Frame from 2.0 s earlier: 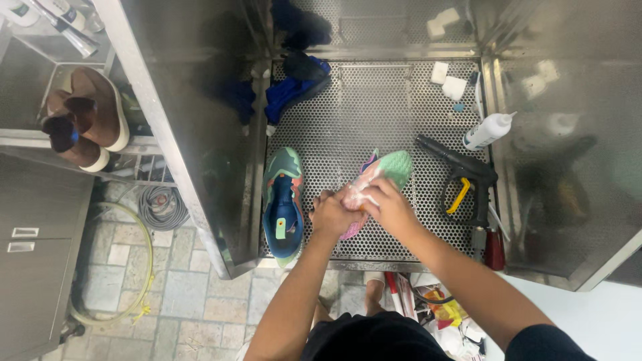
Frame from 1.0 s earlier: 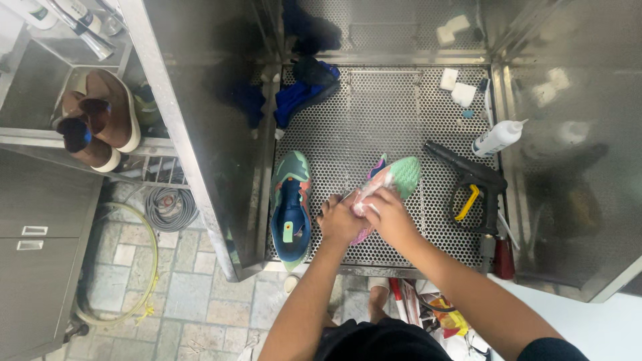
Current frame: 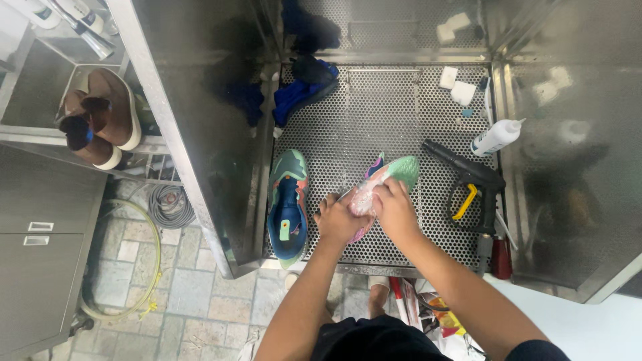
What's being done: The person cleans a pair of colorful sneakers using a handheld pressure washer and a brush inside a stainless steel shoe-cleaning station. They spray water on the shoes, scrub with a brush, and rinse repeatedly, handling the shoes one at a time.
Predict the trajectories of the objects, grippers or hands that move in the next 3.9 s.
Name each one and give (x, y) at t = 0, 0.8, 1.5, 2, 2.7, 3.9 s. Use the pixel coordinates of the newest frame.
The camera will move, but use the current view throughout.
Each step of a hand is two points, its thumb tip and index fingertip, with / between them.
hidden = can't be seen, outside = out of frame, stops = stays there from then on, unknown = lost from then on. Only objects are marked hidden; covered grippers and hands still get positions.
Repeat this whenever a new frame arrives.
white square sponge: (378, 193) (384, 181) (387, 192) (383, 194) (395, 180) (383, 193)
right hand: (373, 201)/(374, 194) (379, 193)/(378, 186) (384, 197)/(387, 186) (377, 197)/(385, 184) (379, 193)/(386, 178) (375, 194)/(382, 178)

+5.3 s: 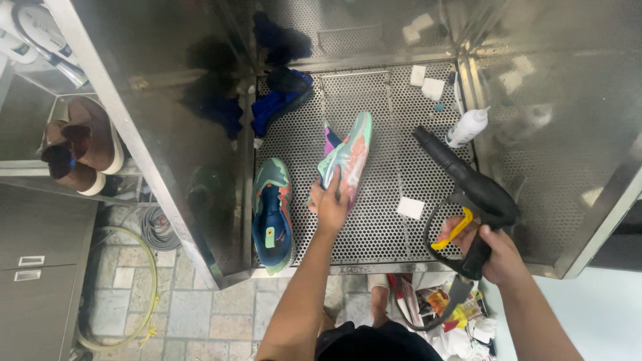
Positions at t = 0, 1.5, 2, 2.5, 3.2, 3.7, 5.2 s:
green, coral and pink sneaker: (347, 160) (342, 173) (335, 150) (349, 157) (335, 155) (326, 161) (337, 184)
black pressure washer gun: (478, 193) (464, 237) (452, 249) (434, 269) (407, 278) (411, 269) (422, 263)
left hand: (351, 193)/(338, 169) (339, 208)/(322, 172) (348, 195)/(322, 168) (339, 189)/(324, 176) (343, 191)/(340, 182) (337, 181)/(323, 169) (340, 179)/(331, 177)
right hand: (474, 229)/(452, 218) (456, 263)/(452, 262) (449, 272)/(451, 278) (422, 287)/(432, 301) (396, 298)/(403, 297) (402, 299)/(407, 303) (412, 286)/(422, 299)

